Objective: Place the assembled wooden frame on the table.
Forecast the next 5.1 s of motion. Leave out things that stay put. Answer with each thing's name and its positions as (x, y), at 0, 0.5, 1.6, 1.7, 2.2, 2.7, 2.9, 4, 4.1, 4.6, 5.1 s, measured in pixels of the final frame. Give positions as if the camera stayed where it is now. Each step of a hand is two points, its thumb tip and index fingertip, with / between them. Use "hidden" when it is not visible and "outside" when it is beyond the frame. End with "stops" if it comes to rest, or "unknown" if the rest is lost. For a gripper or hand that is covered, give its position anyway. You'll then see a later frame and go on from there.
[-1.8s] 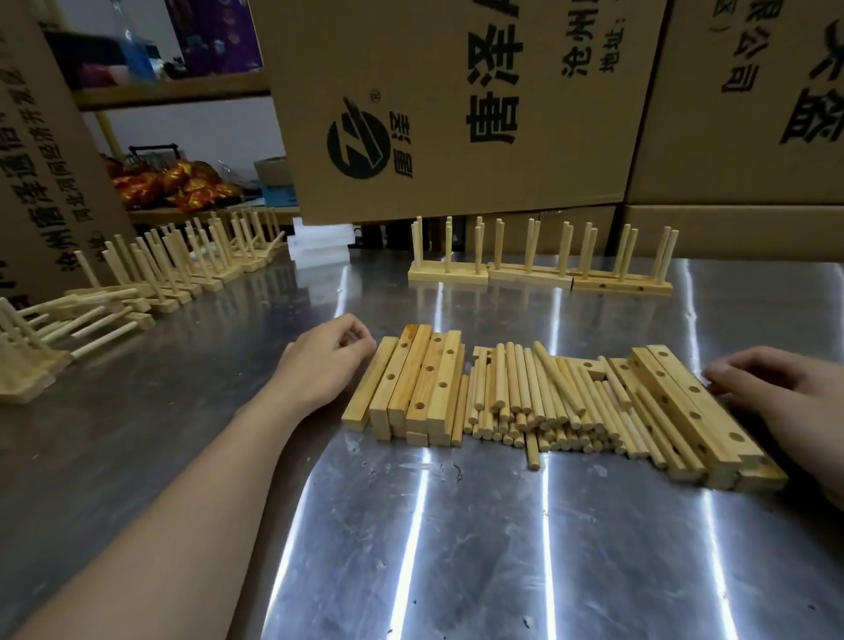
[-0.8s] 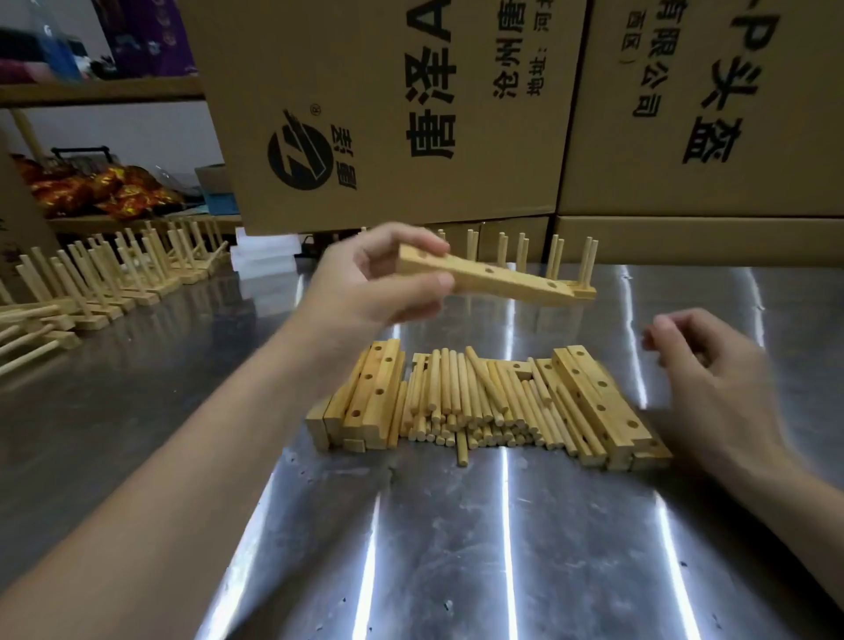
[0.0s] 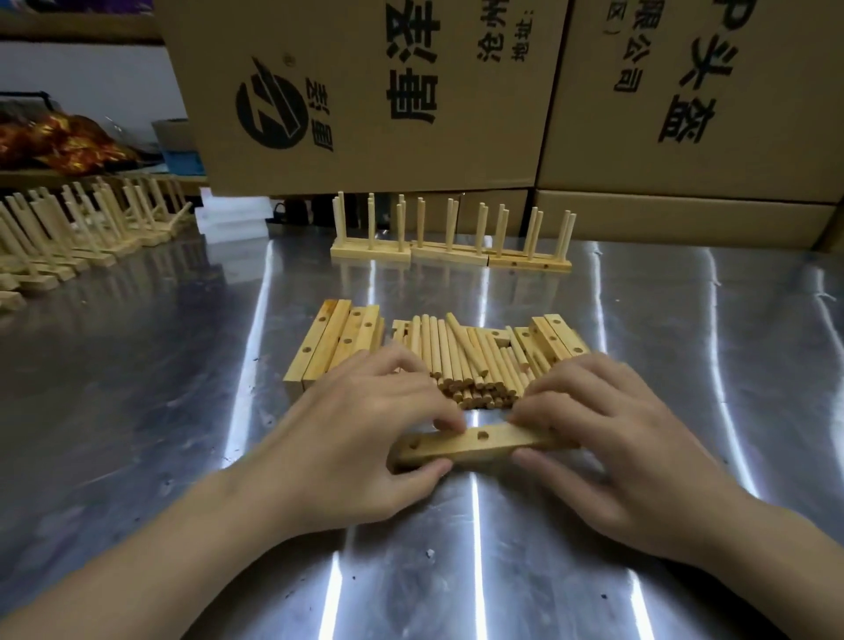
wooden board with three holes: (483, 442) (463, 412) (461, 412) (462, 413) (483, 419) (448, 434) (420, 430) (414, 398) stops
wooden stick: (467, 344) (467, 344) (471, 352) (476, 354) (522, 341) (527, 358) (519, 365) (416, 284) (411, 280) (420, 280) (420, 280)
left hand: (455, 461)/(467, 427) (431, 415)/(416, 417) (426, 428)/(419, 414) (433, 428)/(429, 400) (441, 419)/(434, 403) (429, 359)/(442, 329) (431, 355)/(440, 321) (379, 332)/(393, 300) (382, 336)/(400, 307) (386, 335)/(405, 302) (381, 331)/(399, 297)
right hand: (520, 450)/(518, 423) (512, 427)/(501, 401) (513, 416)/(480, 375) (517, 412)/(492, 374) (572, 373)/(581, 360) (575, 380)/(589, 354) (568, 388)/(581, 362) (536, 398)/(530, 376) (532, 399)/(524, 364) (503, 433)/(474, 408) (559, 385)/(573, 375)

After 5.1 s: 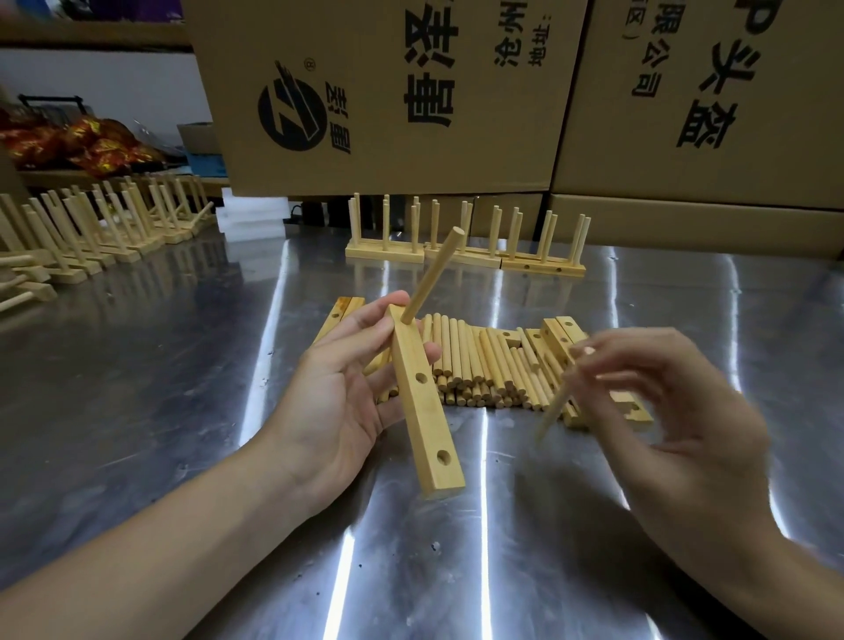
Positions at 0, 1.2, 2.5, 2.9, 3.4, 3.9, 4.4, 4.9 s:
wooden board with three holes: (425, 397) (456, 404) (468, 399) (419, 358) (420, 360) (423, 364) stops
wooden stick: (433, 276) (511, 314) (541, 323) (409, 253) (412, 256) (423, 259) (430, 263) (433, 266)
wooden stick: (561, 397) (530, 405) (546, 404) (449, 310) (452, 312) (460, 315) (467, 317) (470, 320)
wooden stick: hidden hidden hidden hidden hidden hidden (544, 380) (526, 403)
left hand: (392, 324)/(411, 292) (442, 364)/(437, 299) (485, 405)/(461, 287) (412, 345)/(366, 247) (410, 344)/(379, 261) (414, 349)/(387, 265) (417, 351)/(392, 270) (420, 351)/(393, 271)
right hand: (569, 382)/(583, 371) (529, 416)/(524, 396) (568, 400)/(542, 391) (532, 422)/(520, 401) (531, 426)/(517, 407) (539, 418)/(544, 396) (539, 436)/(532, 437) (546, 406)/(549, 396)

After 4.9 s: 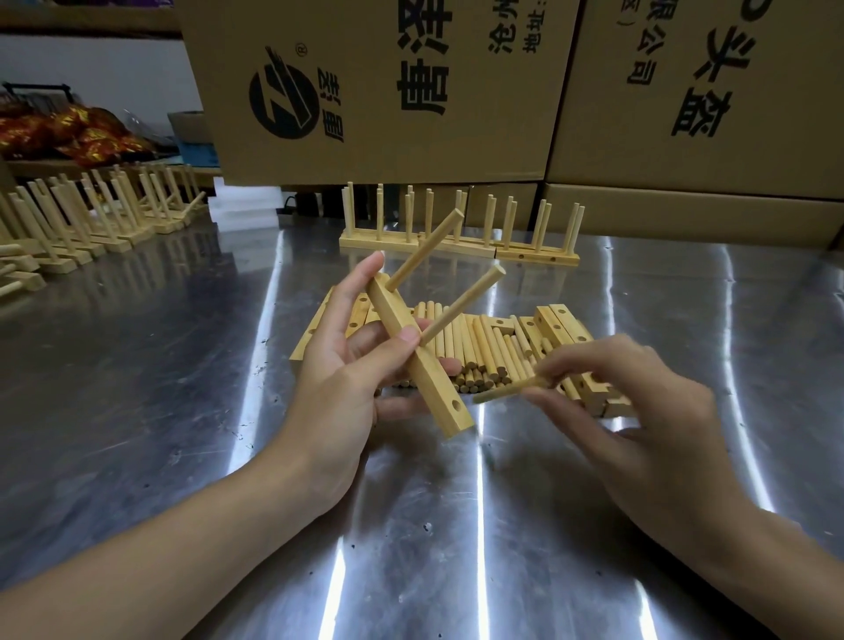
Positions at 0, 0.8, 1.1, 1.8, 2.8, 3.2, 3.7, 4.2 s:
wooden board with three holes: (419, 354) (418, 354) (429, 360) (431, 362) (435, 363) (446, 371) (442, 367) (444, 359)
wooden stick: (425, 251) (430, 255) (451, 265) (458, 270) (483, 281) (522, 310) (520, 301) (523, 288)
wooden stick: (462, 305) (466, 312) (486, 329) (490, 337) (505, 355) (523, 387) (522, 379) (527, 369)
wooden stick: (517, 387) (511, 373) (516, 388) (514, 431) (515, 422) (514, 441) (512, 429) (517, 420)
left hand: (412, 336)/(384, 257) (416, 340)/(383, 256) (431, 350)/(400, 257) (436, 355)/(409, 257) (443, 363)/(424, 264) (462, 381)/(457, 277) (463, 372)/(450, 266) (466, 370)/(448, 258)
right hand: (536, 389)/(539, 379) (559, 371)/(563, 351) (535, 389)/(524, 369) (496, 432)/(464, 402) (500, 427)/(514, 422) (502, 431)/(514, 455) (506, 409)/(560, 465) (518, 405)/(557, 454)

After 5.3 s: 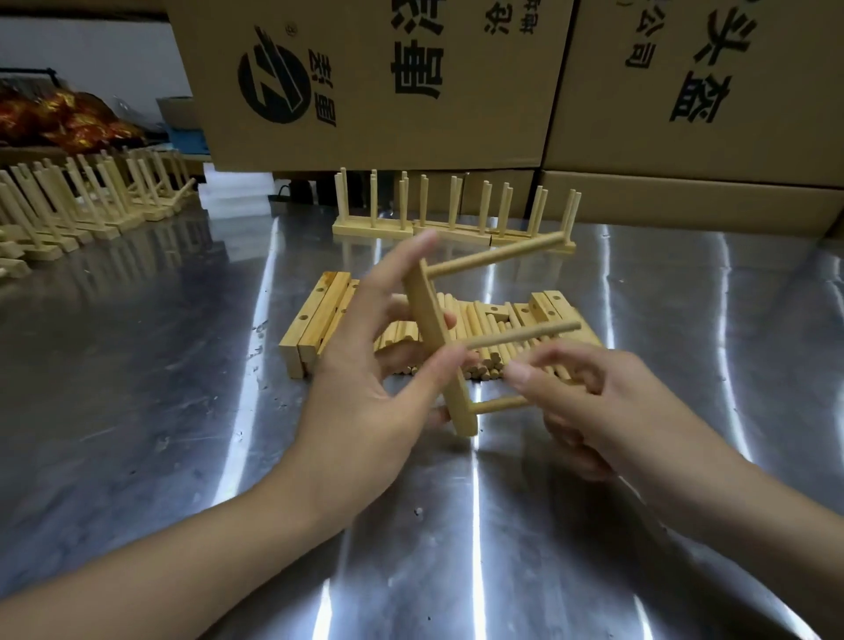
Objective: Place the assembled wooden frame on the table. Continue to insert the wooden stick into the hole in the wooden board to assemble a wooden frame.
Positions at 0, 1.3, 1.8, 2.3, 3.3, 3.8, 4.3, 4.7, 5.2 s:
wooden board with three holes: (440, 347) hidden hidden (453, 239) stops
wooden stick: (496, 255) hidden hidden (422, 207) stops
wooden stick: (521, 334) hidden hidden (454, 209) stops
wooden stick: (525, 400) hidden hidden (486, 211) stops
wooden board with three holes: (306, 310) (306, 310) (306, 310) (306, 310) (306, 310) (306, 310) (306, 310) (306, 295) (282, 192)

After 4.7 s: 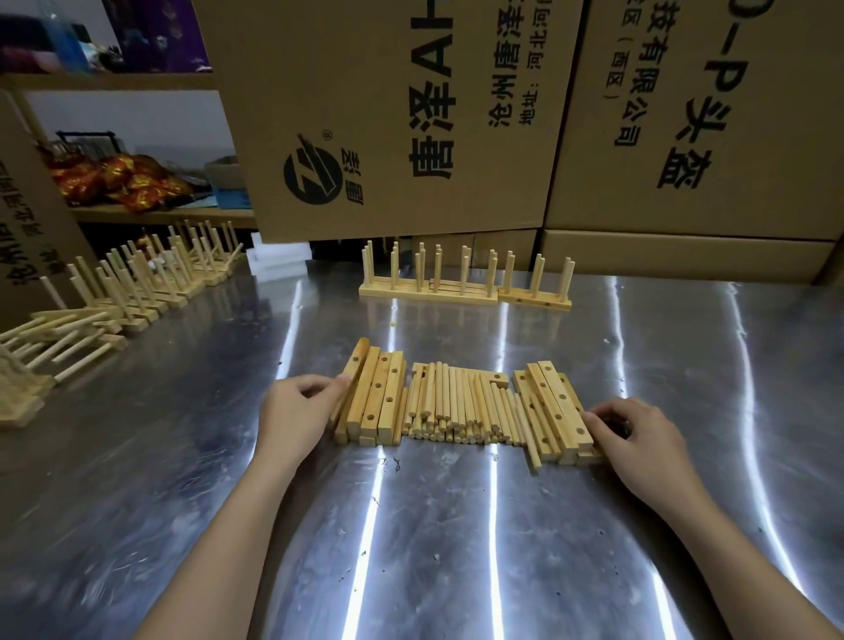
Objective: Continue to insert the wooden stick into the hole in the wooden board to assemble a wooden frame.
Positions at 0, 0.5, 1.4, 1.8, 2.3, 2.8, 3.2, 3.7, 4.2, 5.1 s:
wooden board with three holes: (347, 377) (340, 341) (478, 400) (473, 433) (458, 475) (458, 481) (458, 481) (458, 481) (458, 481) (465, 451)
wooden stick: (526, 431) (526, 431) (526, 431) (526, 431) (526, 431) (526, 431) (529, 421) (486, 420) (493, 413) (523, 410)
left hand: (345, 370)/(347, 390) (363, 347)/(353, 324) (452, 404)/(444, 374) (447, 443)/(435, 421) (438, 486)/(429, 464) (353, 363)/(341, 401) (395, 391)/(373, 420) (447, 412)/(453, 397) (446, 409)/(451, 400) (447, 435)/(438, 422)
right hand: (585, 415)/(583, 423) (606, 395)/(602, 391) (546, 408)/(535, 393) (521, 442)/(522, 425) (502, 487)/(507, 471) (529, 466)/(560, 481) (539, 440)/(558, 458) (528, 439)/(527, 450) (515, 440)/(527, 414) (537, 419)/(531, 412)

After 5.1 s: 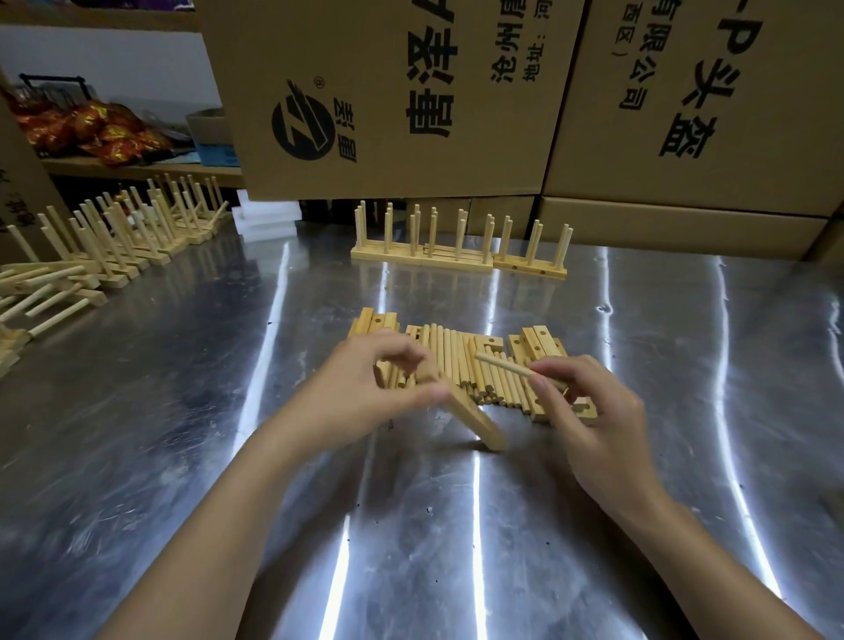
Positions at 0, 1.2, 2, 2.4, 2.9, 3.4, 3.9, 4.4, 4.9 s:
wooden board with three holes: (462, 406) (430, 423) (442, 426) (448, 425) (454, 421) (477, 387) (490, 377) (333, 337) (286, 332)
wooden stick: (520, 369) (505, 380) (523, 400) (524, 389) (531, 387) (544, 377) (554, 370) (299, 266) (250, 266)
left hand: (445, 390)/(436, 378) (458, 369)/(457, 353) (477, 376)/(479, 360) (478, 362)/(483, 355) (483, 365)/(488, 338) (494, 377)/(504, 327) (496, 376)/(505, 328) (310, 308)/(349, 321) (259, 312)/(296, 318)
right hand: (535, 377)/(530, 369) (525, 392)/(526, 380) (516, 372)/(512, 419) (517, 381)/(512, 400) (518, 369)/(509, 410) (536, 359)/(529, 406) (552, 335)/(524, 374) (572, 381)/(564, 368) (508, 388)/(515, 366)

